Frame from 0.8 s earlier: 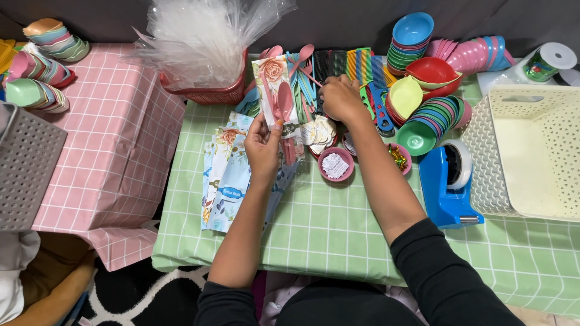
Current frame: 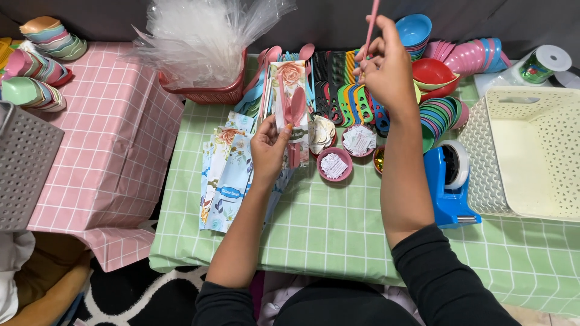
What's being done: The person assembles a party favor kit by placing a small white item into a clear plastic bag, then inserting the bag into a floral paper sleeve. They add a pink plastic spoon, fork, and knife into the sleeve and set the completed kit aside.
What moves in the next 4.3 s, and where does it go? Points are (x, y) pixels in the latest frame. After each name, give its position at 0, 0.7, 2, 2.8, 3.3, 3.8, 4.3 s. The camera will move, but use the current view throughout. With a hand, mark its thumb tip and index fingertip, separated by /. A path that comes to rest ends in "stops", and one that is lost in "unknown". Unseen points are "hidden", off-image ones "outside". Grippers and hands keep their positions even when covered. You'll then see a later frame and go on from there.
clear bag with floral card and pink cutlery: (291, 112) (318, 123) (318, 131) (316, 130) (316, 127) (317, 124) (327, 116)
pink plastic chopstick: (370, 33) (360, 36) (323, 79) (317, 96) (310, 115) (308, 126) (319, 123)
left hand: (290, 128)/(280, 114) (309, 141)/(302, 121) (312, 143)/(304, 120) (313, 151)/(299, 118) (311, 148)/(297, 116) (304, 137)/(297, 115) (313, 140)/(310, 118)
right hand: (365, 62)/(364, 25) (331, 51)/(347, 38) (314, 76)/(336, 26) (322, 64)/(325, 50) (310, 72)/(314, 83) (312, 80)/(314, 53) (337, 121)/(358, 77)

